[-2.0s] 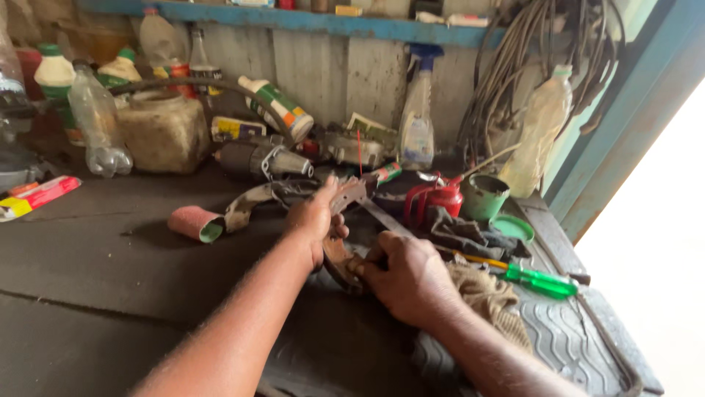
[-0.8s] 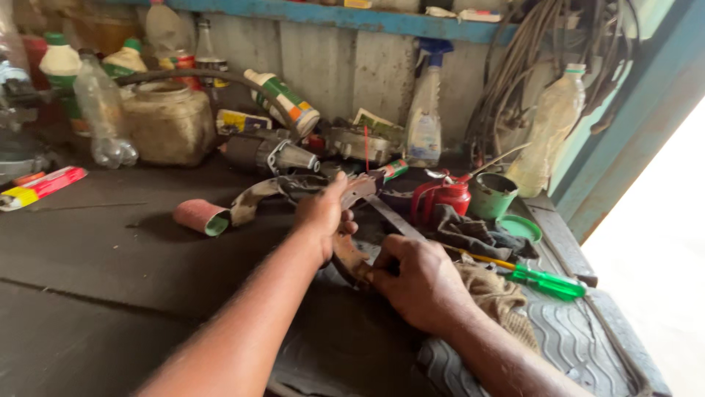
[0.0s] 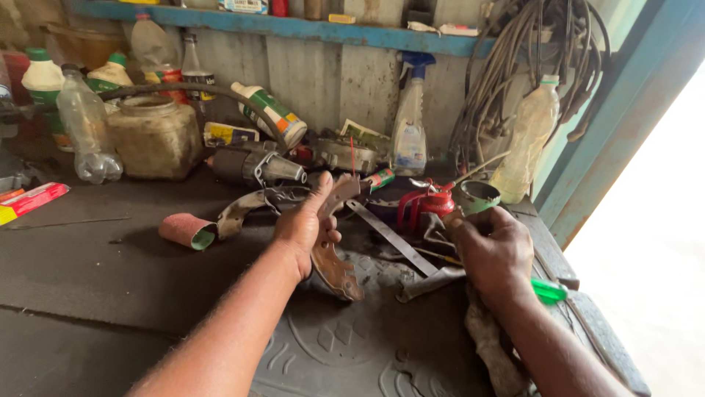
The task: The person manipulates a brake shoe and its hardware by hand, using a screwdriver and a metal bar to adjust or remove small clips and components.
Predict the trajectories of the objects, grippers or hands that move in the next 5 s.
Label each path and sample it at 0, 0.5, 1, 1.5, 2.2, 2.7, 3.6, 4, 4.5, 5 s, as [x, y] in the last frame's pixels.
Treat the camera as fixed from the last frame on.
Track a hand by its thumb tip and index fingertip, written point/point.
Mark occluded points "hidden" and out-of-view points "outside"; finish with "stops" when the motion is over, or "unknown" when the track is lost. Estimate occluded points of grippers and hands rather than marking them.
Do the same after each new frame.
rusty curved brake shoe: [323, 245] [332, 246] [320, 236] [353, 241] [317, 226] [310, 227] [313, 232] [313, 238] [294, 225] [303, 224]
small folded sandpaper piece: [453, 217] [437, 227] [377, 251] [397, 276] [346, 292] [381, 244] [351, 268] [342, 290] [320, 276] [333, 280]
left hand: [325, 175]/[342, 201] [301, 163]/[327, 206] [267, 167]/[302, 194] [318, 166]/[339, 207] [243, 190]/[290, 190] [238, 184]/[283, 183] [239, 190]/[289, 198] [242, 186]/[288, 196] [220, 187]/[266, 195] [234, 192]/[269, 184]
right hand: [452, 221]/[464, 226] [436, 227]/[455, 235] [376, 259]/[393, 256] [391, 245]/[381, 253] [346, 290]/[369, 294] [377, 249]/[380, 254] [350, 274]/[350, 260] [336, 307]/[332, 267] [338, 296]/[325, 271] [358, 301]/[334, 271]

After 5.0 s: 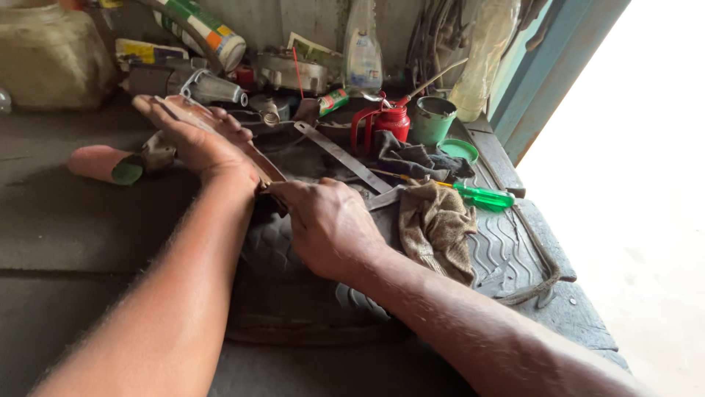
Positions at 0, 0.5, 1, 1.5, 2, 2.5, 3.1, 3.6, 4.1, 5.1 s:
rusty curved brake shoe: [237, 143] [235, 141] [230, 138] [229, 148] [230, 137] [222, 142] stops
small folded sandpaper piece: [273, 196] [272, 196] [265, 192] [266, 193] [276, 192] [256, 194] [267, 194] [256, 191] [288, 145] [252, 191]
left hand: [139, 102]/[188, 96] [135, 103]/[205, 121] [137, 95]/[192, 93] [119, 96]/[187, 101] [124, 87]/[187, 93] [125, 92]/[180, 93] [123, 90]/[195, 103] [127, 93]/[187, 103] [114, 95]/[184, 96] [121, 94]/[185, 95]
right hand: [301, 216]/[273, 187] [295, 223]/[270, 197] [300, 226]/[272, 194] [290, 206]/[263, 183] [280, 204]/[260, 182] [276, 200]/[264, 190] [270, 199]/[253, 177] [269, 195]/[253, 179] [297, 154]/[291, 136] [278, 207]/[250, 180]

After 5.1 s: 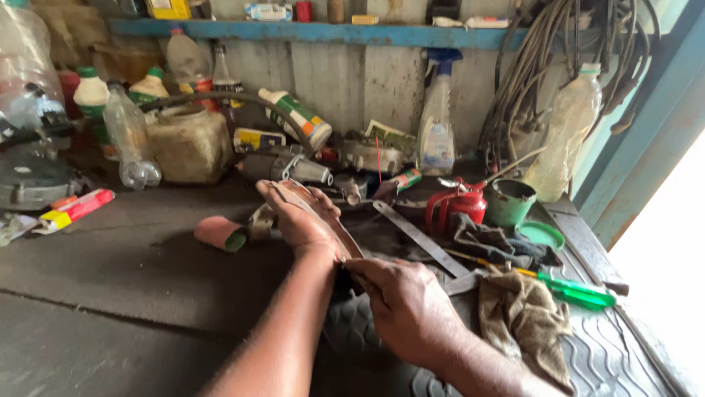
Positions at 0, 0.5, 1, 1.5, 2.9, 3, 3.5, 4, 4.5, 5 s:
rusty curved brake shoe: [328, 224] [342, 225] [344, 223] [343, 223] [347, 221] [348, 223] [350, 227] [354, 238] [352, 243] [352, 244]
small folded sandpaper piece: [355, 273] [365, 281] [375, 286] [372, 282] [343, 277] [346, 280] [345, 282] [349, 303] [384, 284] [377, 279]
left hand: [259, 185]/[300, 183] [274, 176]/[315, 180] [284, 166]/[325, 176] [283, 167]/[320, 174] [321, 164]/[352, 200] [322, 161]/[350, 199] [324, 167]/[351, 206] [326, 168]/[353, 209] [322, 167]/[349, 207] [320, 166]/[351, 204]
right hand: [377, 290]/[353, 263] [372, 288]/[354, 263] [375, 289]/[362, 265] [380, 290]/[361, 267] [388, 295]/[356, 276] [391, 309]/[357, 287] [380, 301]/[358, 293] [366, 316]/[363, 305] [396, 289]/[398, 278] [382, 285]/[386, 278]

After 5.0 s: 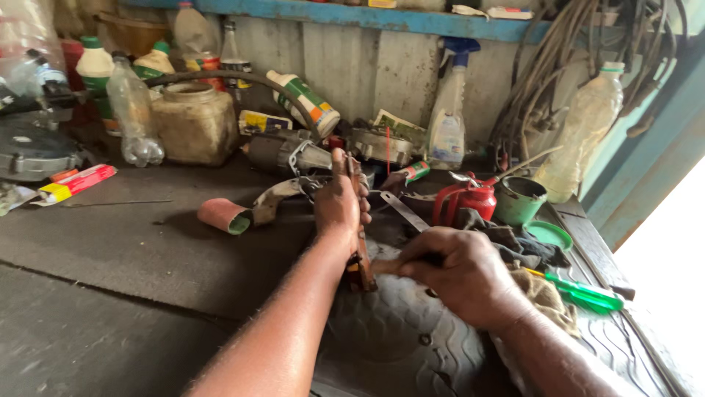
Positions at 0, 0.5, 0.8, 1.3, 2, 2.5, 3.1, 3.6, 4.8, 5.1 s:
rusty curved brake shoe: [361, 229] [348, 214] [347, 213] [354, 209] [344, 214] [347, 220] [348, 221] [331, 203] [347, 212] [364, 234]
small folded sandpaper piece: [384, 267] [409, 232] [380, 270] [387, 273] [378, 271] [440, 209] [392, 222] stops
dirty beige rag: [548, 303] [548, 303] [548, 303] [548, 303] [548, 303] [548, 303] [547, 338] [338, 248] [349, 293] [423, 263]
left hand: [334, 148]/[362, 190] [286, 156]/[333, 171] [288, 156]/[332, 169] [290, 153]/[328, 156] [282, 159]/[324, 168] [285, 166]/[325, 168] [283, 168]/[331, 173] [284, 170]/[323, 171] [285, 167]/[333, 176] [347, 147]/[366, 179]
right hand: [392, 272]/[396, 266] [410, 245]/[415, 234] [378, 289]/[369, 263] [375, 286]/[363, 258] [374, 289]/[365, 273] [438, 225]/[439, 226] [533, 295]/[523, 269] [359, 213]/[350, 194] [360, 308]/[361, 283] [432, 242]/[424, 223]

